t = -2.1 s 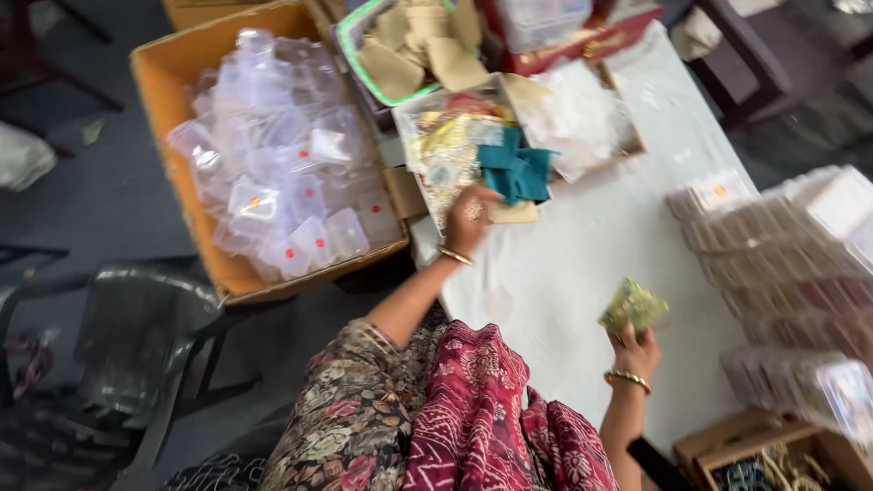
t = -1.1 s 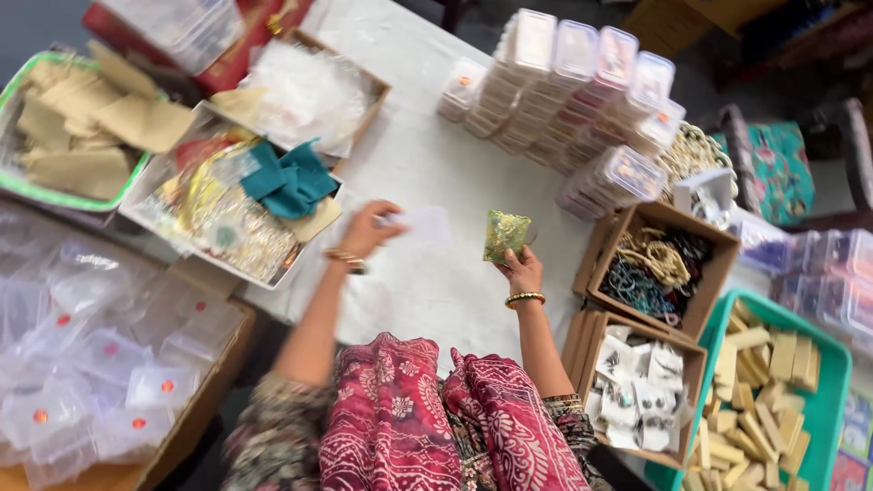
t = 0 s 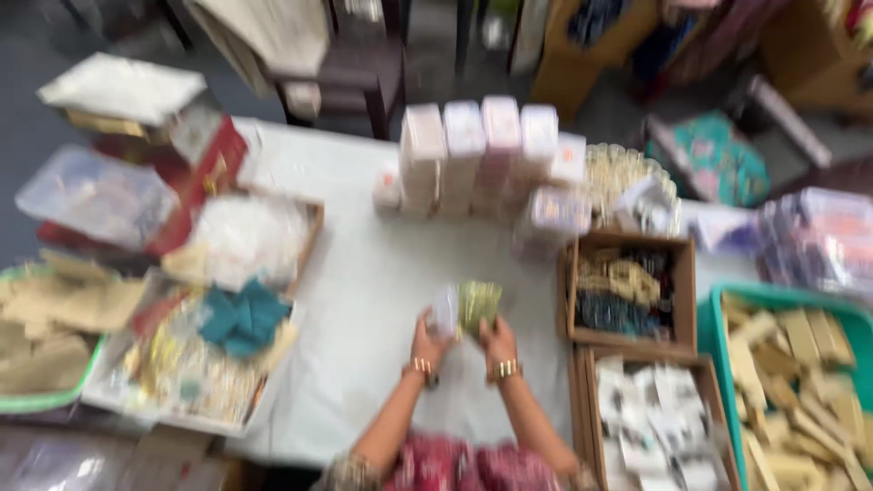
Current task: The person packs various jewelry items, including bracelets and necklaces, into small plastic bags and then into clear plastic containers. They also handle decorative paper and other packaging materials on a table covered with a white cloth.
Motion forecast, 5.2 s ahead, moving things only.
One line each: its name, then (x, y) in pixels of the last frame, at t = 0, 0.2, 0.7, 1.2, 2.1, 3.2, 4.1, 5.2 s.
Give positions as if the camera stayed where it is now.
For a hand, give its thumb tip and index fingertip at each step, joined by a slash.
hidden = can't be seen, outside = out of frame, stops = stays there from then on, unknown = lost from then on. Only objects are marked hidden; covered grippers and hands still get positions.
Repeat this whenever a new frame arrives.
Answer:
green-gold jewelry packet: (479, 304) (469, 286) (445, 320) (446, 331) (457, 339) (449, 330) (453, 318) (447, 321)
small clear plastic container with red sticker: (445, 310) (450, 311) (453, 320) (452, 322) (457, 325) (447, 318) stops
left hand: (458, 342)/(433, 312) (454, 331)/(436, 311) (432, 338)/(425, 317) (432, 324)/(425, 325) (445, 329)/(446, 323) (436, 344)/(440, 315) stops
right hand: (482, 324)/(482, 316) (477, 300)/(480, 288) (462, 330)/(456, 314) (458, 335)/(459, 318) (465, 332)/(460, 322) (452, 343)/(449, 319) (470, 314)/(460, 285) (457, 337)/(451, 315)

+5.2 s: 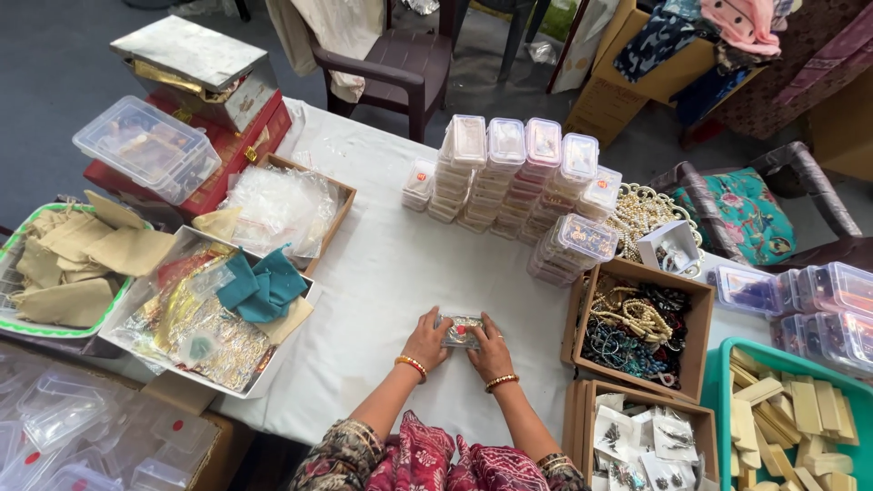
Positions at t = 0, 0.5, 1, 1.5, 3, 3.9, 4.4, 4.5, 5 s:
green-gold jewelry packet: (462, 331) (583, 251) (583, 233) (585, 228) hidden hidden hidden hidden hidden
small clear plastic container with red sticker: (462, 330) (584, 251) (583, 233) (586, 228) (591, 222) stops
thin dark beaded necklace: hidden hidden hidden hidden hidden hidden hidden (608, 327) (647, 304)
left hand: (444, 347)/(451, 321) (560, 264)/(564, 229) (570, 250)/(555, 205) (570, 246)/(559, 204) (511, 398)/(531, 382) outside outside outside (570, 381)/(568, 319)
right hand: (469, 349)/(468, 327) (588, 273)/(606, 255) (590, 259)/(617, 228) (594, 254)/(619, 222) (665, 323)/(666, 308) (619, 337)/(622, 324) (592, 339)/(606, 328) (591, 343)/(604, 332) (663, 310)/(664, 297)

